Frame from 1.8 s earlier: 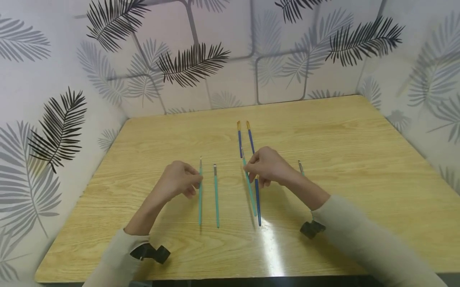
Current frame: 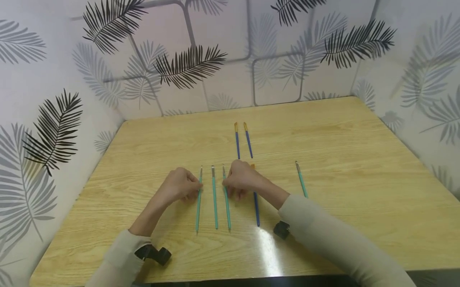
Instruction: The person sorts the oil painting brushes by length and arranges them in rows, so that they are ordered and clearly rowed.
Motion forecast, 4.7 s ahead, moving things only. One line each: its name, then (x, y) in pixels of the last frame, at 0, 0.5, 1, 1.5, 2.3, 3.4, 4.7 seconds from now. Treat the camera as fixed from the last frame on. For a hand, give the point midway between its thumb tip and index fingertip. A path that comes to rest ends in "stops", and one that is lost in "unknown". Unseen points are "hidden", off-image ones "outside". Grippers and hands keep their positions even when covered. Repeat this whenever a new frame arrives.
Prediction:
left hand: (205, 184) (207, 187) (206, 186) (206, 185) (204, 179) (209, 166) (225, 164)
right hand: (228, 186) (229, 185) (228, 185) (228, 186) (229, 170) (247, 155) (291, 149)

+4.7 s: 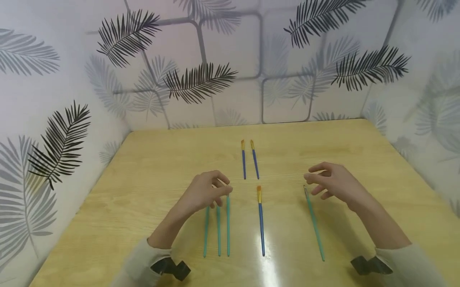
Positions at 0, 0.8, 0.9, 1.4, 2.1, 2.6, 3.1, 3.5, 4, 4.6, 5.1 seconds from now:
left hand: (232, 183) (233, 181) (234, 181) (233, 183) (245, 194) (255, 199) (258, 205) (256, 207) (258, 205) (254, 203) (253, 203)
right hand: (301, 170) (316, 180) (317, 180) (317, 183) (311, 190) (311, 194) (307, 197) (305, 200) (305, 203) (304, 204) (302, 207)

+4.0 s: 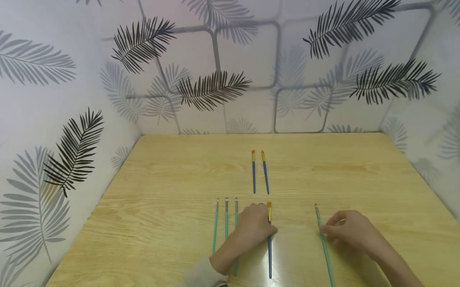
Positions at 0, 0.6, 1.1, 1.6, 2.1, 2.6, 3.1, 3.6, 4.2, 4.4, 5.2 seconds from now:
blue paintbrush with gold ferrule: (270, 239) (269, 239) (269, 238) (270, 237) (270, 235) (266, 224) (252, 206) (241, 192) (244, 179) (243, 176) (243, 170)
long teal paintbrush: (324, 245) (324, 245) (325, 245) (325, 244) (326, 242) (321, 233) (313, 232) (299, 233) (288, 234) (286, 237) (273, 239)
left hand: (268, 221) (264, 218) (263, 219) (264, 219) (263, 219) (260, 210) (252, 190) (243, 178) (245, 168) stops
right hand: (317, 221) (316, 223) (314, 226) (319, 229) (318, 225) (313, 217) (304, 214) (293, 214) (283, 217) (282, 218) (270, 220)

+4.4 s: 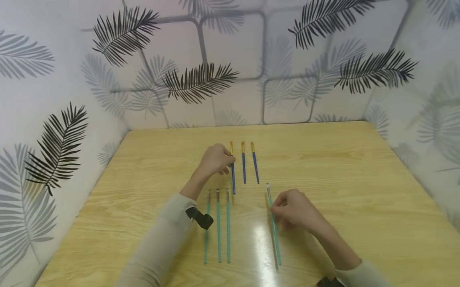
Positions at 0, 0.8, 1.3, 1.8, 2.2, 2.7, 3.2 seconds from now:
long teal paintbrush: (274, 224) (261, 227) (254, 229) (249, 231) (247, 233) (245, 228) (246, 227)
right hand: (271, 207) (259, 210) (254, 213) (250, 214) (247, 217) stops

